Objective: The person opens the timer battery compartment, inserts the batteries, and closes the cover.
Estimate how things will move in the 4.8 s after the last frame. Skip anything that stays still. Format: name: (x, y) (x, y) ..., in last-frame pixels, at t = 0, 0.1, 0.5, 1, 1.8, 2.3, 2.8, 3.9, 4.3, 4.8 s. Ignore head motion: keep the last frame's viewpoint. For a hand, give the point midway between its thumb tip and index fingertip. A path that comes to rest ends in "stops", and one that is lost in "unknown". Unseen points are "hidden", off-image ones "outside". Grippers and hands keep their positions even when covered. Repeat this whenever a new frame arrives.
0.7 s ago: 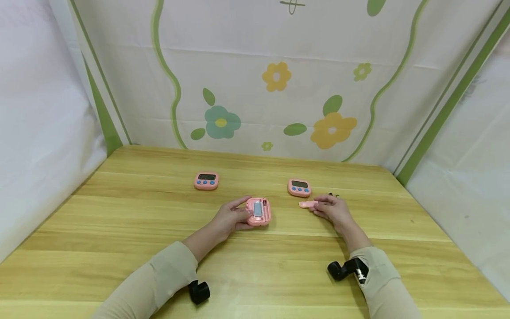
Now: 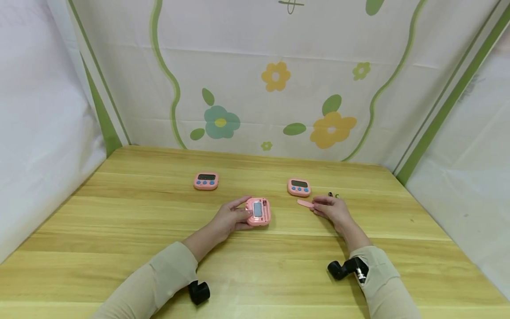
right hand: (315, 203) (315, 203) (322, 197) (341, 190) (346, 196) (342, 199) (340, 200) (343, 205) (344, 203) (343, 200)

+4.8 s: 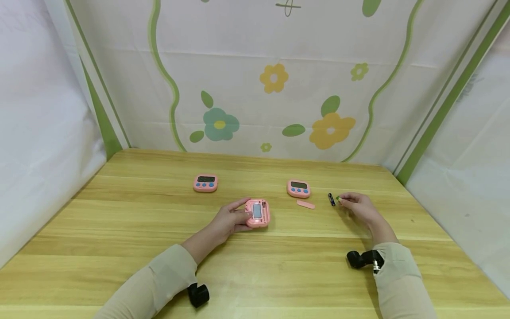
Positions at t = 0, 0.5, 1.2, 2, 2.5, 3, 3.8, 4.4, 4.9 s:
green battery: (339, 198) (329, 196) (302, 194) (288, 199) (277, 206) (269, 208) (263, 208) stops
right hand: (343, 200) (329, 197) (295, 197) (283, 196) (275, 200) (267, 205) (262, 210) stops

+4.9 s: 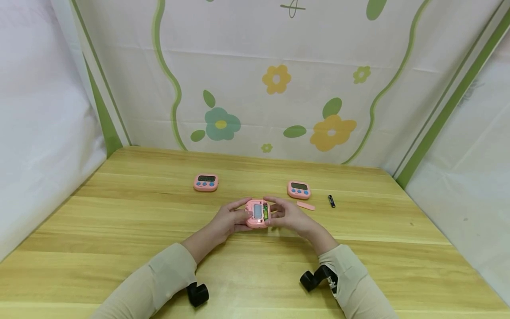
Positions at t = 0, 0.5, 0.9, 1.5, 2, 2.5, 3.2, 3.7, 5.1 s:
right hand: (264, 210) (263, 212) (264, 212) (266, 212) (266, 207) (290, 199) (317, 199) (317, 205) (314, 208)

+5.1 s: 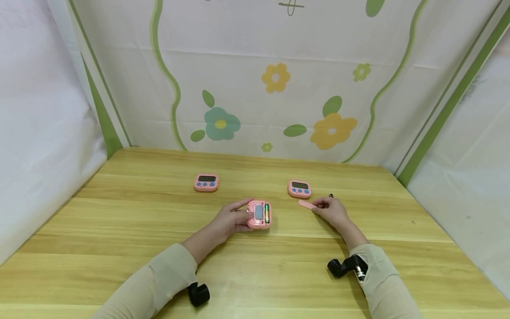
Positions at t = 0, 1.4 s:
pink battery cover: (307, 205) (294, 206)
right hand: (315, 208) (301, 200)

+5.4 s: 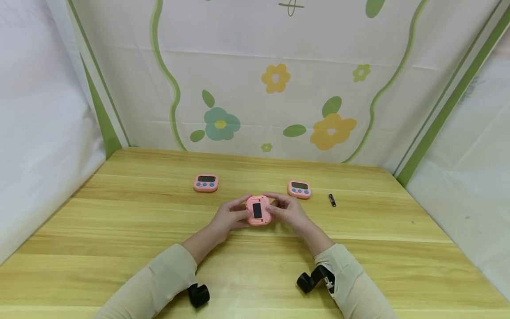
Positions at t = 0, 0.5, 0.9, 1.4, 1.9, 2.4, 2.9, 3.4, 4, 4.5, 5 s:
pink digital timer: (258, 210) (260, 209) (260, 210) (256, 208) (258, 206) (260, 205) (258, 204) (257, 203) (258, 201) stops
right hand: (265, 202) (266, 201) (265, 204) (258, 209) (260, 206) (264, 205) (265, 205) (264, 204) (265, 202) (265, 201) (268, 198)

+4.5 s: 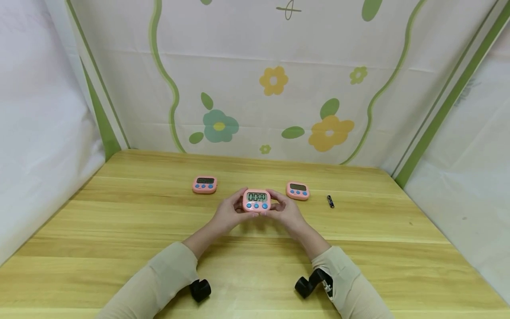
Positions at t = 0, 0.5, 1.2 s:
pink digital timer: (257, 200) (257, 198) (254, 186)
left hand: (252, 201) (252, 198) (250, 186)
right hand: (264, 202) (267, 199) (275, 195)

